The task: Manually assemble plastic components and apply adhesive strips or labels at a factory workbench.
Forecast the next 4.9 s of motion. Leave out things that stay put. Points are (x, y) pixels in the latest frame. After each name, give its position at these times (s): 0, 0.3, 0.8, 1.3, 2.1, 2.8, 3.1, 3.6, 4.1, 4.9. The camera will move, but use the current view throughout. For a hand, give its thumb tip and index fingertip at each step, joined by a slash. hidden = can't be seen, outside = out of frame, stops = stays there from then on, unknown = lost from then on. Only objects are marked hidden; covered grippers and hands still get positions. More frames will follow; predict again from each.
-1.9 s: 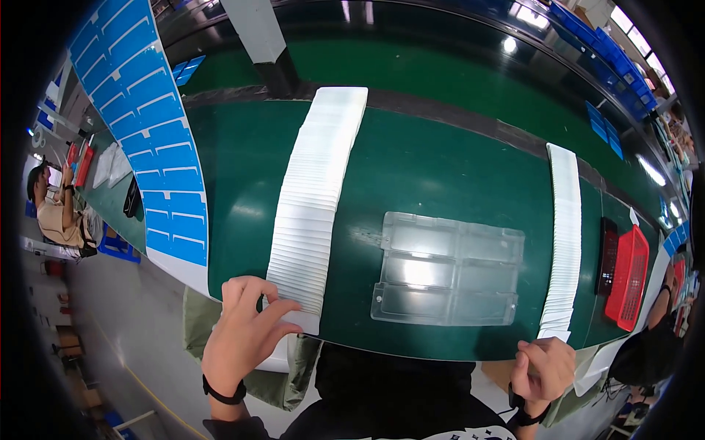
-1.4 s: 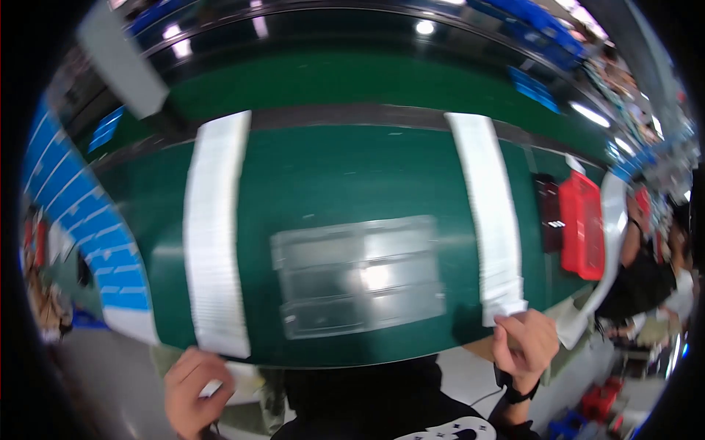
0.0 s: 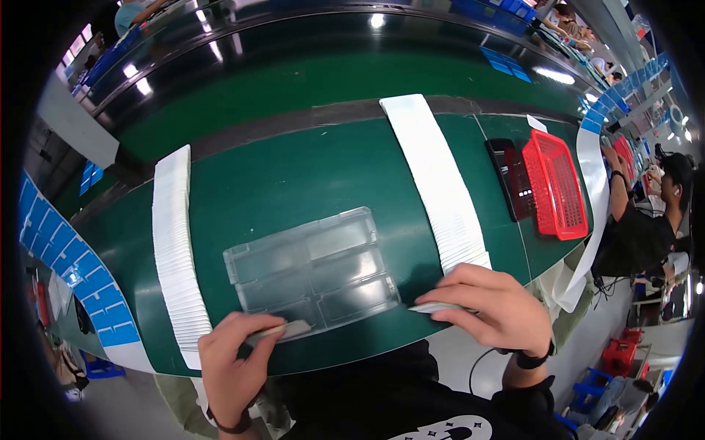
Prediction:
blue six-panel adhesive sheet: (112, 324) (112, 324) (112, 324) (112, 324) (112, 324) (112, 324) (115, 327) (117, 336) hidden (296, 297)
long backing strip of blue labels: (72, 269) (72, 269) (72, 269) (72, 269) (72, 269) (72, 269) (72, 269) (44, 279) hidden hidden
small bunch of white cards: (284, 330) (284, 324) (284, 323) (280, 292) (267, 294) (267, 294) (267, 294) (267, 294) (267, 294) hidden
small bunch of white cards: (436, 308) (347, 306) (340, 279) (336, 275) (338, 273) (338, 273) (338, 273) (338, 273) (338, 273) hidden
left hand: (272, 344)/(271, 327) (262, 331)/(276, 314) (261, 334)/(275, 316) (263, 297)/(267, 288) (275, 253)/(267, 206) (141, 354)/(126, 334) (148, 342)/(138, 324) (101, 356)/(101, 350) unknown
right hand: (442, 320)/(430, 295) (355, 309)/(360, 291) (349, 289)/(343, 262) (335, 264)/(334, 250) (326, 239)/(339, 212) (338, 410)/(331, 391) (243, 430)/(223, 409) (191, 386)/(164, 364) (186, 439)/(165, 409) (377, 237)/(312, 222)

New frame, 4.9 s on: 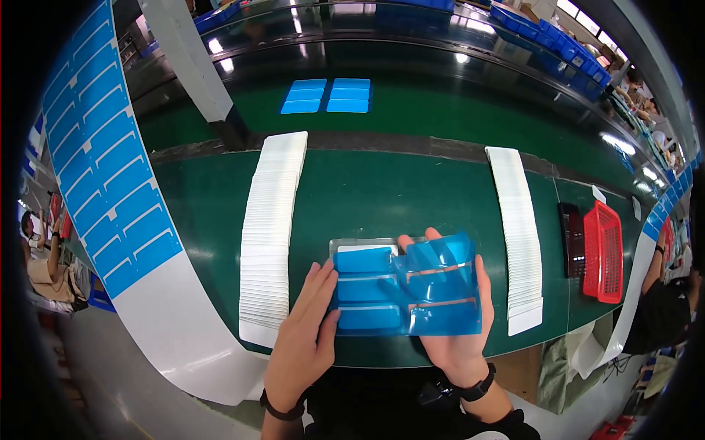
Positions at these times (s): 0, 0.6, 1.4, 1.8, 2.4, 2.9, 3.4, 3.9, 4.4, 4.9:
clear plastic six-slot tray: (402, 284) (402, 284) (402, 284) (402, 284) (402, 284) (402, 284) (402, 284) (406, 288) (409, 313) (409, 312)
blue six-panel adhesive sheet: (408, 288) (412, 281) (400, 282) (403, 281) (406, 283) (407, 285) (404, 284) (405, 288) (408, 314) (405, 314)
left hand: (335, 317)/(337, 273) (334, 314)/(336, 258) (334, 315)/(335, 259) (328, 320)/(331, 261) (330, 322)/(332, 265) (331, 321)/(336, 266) (331, 320)/(338, 266) (336, 321)/(337, 272) (346, 344)/(352, 321) (371, 338)/(376, 315)
right hand: (483, 256)/(428, 232) (491, 250)/(433, 223) (543, 274)/(531, 233) (480, 315)/(481, 299) (468, 321)/(470, 306) (472, 264)/(472, 252) (471, 262)/(470, 248) (476, 294)/(486, 241) (470, 335)/(468, 317) (445, 333)/(437, 311)

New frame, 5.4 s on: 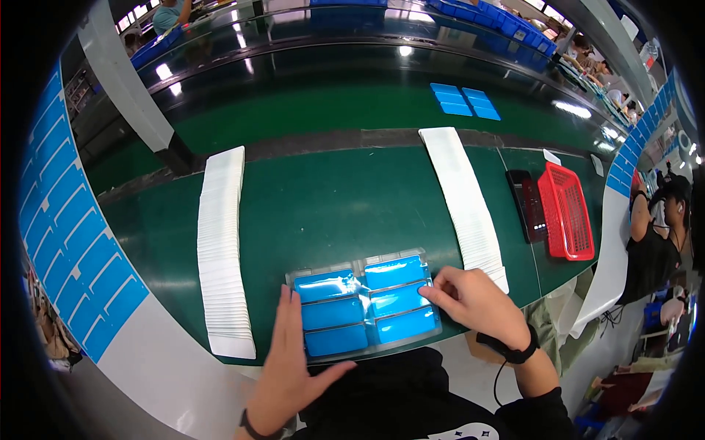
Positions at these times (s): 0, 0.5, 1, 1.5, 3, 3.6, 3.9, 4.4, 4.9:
blue six-panel adhesive sheet: (365, 307) (327, 307) (333, 89) (498, 111) stops
small bunch of white cards: hidden hidden (232, 349) (232, 349) (281, 378) (302, 355) (342, 341) (320, 321) (339, 307)
small bunch of white cards: hidden hidden (488, 298) (488, 298) (482, 298) (471, 327) (402, 324) (419, 298) (396, 292)
left hand: (350, 366)/(302, 297) (363, 354)/(277, 289) (316, 363)/(282, 329) (186, 358)/(171, 334) (278, 369)/(271, 347) (302, 354)/(307, 342) (315, 349)/(337, 331) (328, 326)/(316, 306) (324, 308)/(333, 294)
right hand: (426, 291)/(443, 296) (367, 287)/(419, 291) (411, 64)/(451, 79) (521, 293)/(534, 278) (491, 303)/(489, 276) (471, 336)/(470, 319) (407, 330)/(417, 312) (408, 312)/(424, 295) (413, 292)/(410, 284)

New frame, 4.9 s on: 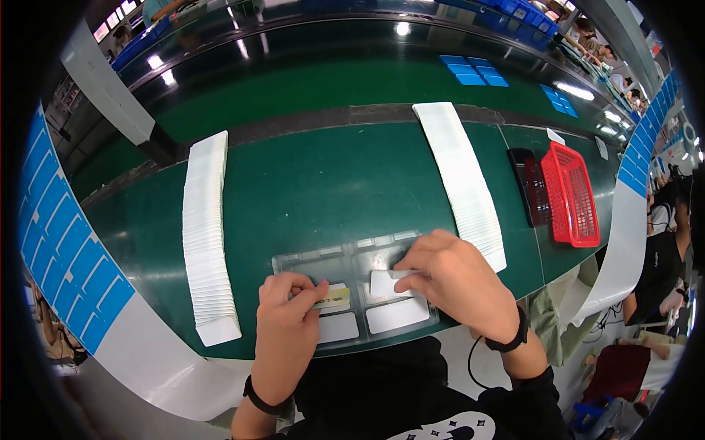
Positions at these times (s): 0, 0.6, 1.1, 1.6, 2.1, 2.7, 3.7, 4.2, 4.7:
blue six-panel adhesive sheet: (96, 309) (96, 309) (96, 309) (96, 309) (107, 315) (174, 352) (212, 354) (220, 372) outside
long backing strip of blue labels: (57, 244) (57, 244) (57, 244) (57, 220) (71, 264) (105, 290) (116, 277) (112, 314) (102, 298)
left hand: (316, 298)/(324, 284) (306, 274)/(310, 247) (303, 312)/(286, 271) (158, 290)/(141, 285) (175, 341)/(170, 340) (240, 357)/(240, 355) (257, 385)/(255, 387) (235, 384)/(225, 379) outside
right hand: (409, 281)/(406, 273) (409, 263)/(384, 240) (393, 253)/(401, 239) (331, 368)/(330, 350) (271, 415)/(265, 403) (296, 407)/(290, 400) (232, 367)/(237, 345) (242, 389)/(247, 383) (243, 366)/(248, 359)

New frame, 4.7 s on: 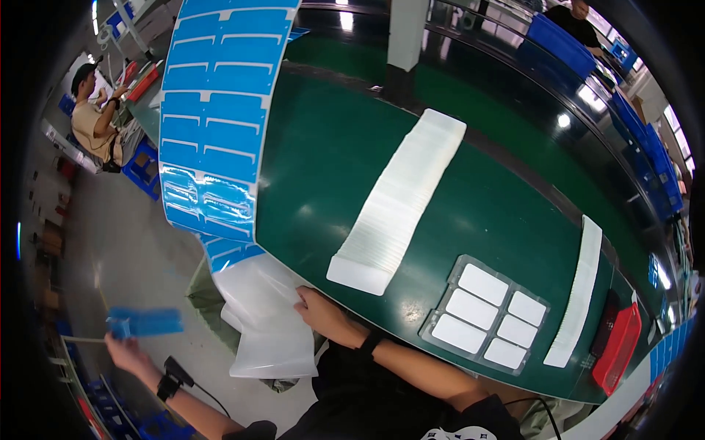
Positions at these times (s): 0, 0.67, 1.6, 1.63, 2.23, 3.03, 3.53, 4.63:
blue six-panel adhesive sheet: (145, 322) (387, 293) (482, 324) (482, 324) (480, 327) (461, 323) stops
long backing strip of blue labels: (215, 143) (307, 59) stops
left hand: (110, 329)/(113, 324) (429, 418)/(439, 353) (425, 320)/(453, 285) (425, 321)/(453, 285) (425, 332)/(450, 289) (412, 334)/(428, 305) (401, 333)/(412, 311) (411, 330)/(426, 307)
right hand: (296, 304)/(304, 302) (453, 310)/(403, 292) (557, 321)/(516, 310) (557, 322)/(516, 311) (550, 327)/(507, 315) (569, 335)/(582, 311) (538, 333)/(543, 318) (525, 370)/(531, 359)

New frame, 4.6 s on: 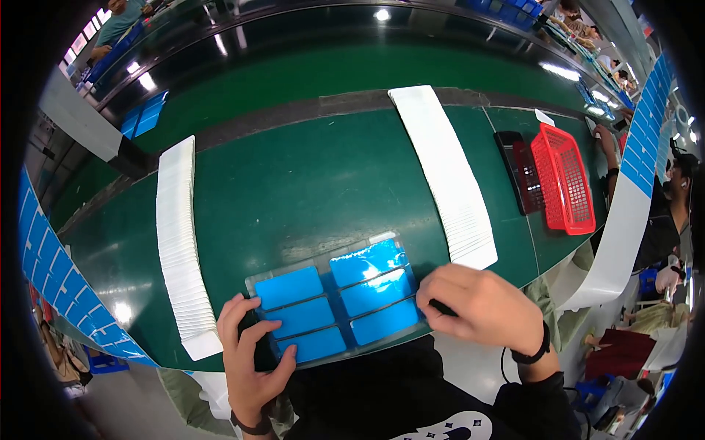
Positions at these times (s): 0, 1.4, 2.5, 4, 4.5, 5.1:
blue six-panel adhesive sheet: (337, 304) (338, 302) (338, 303) (339, 301) (347, 302) (347, 92)
left hand: (285, 353)/(271, 331) (359, 352)/(356, 333) (360, 353)/(362, 342) (293, 339)/(288, 318) (345, 360)/(270, 288) (343, 357)/(235, 283)
right hand: (431, 314)/(425, 302) (419, 337)/(410, 325) (430, 327)/(423, 307) (418, 304)/(404, 284) (409, 278)/(436, 289) (425, 19)/(425, 53)

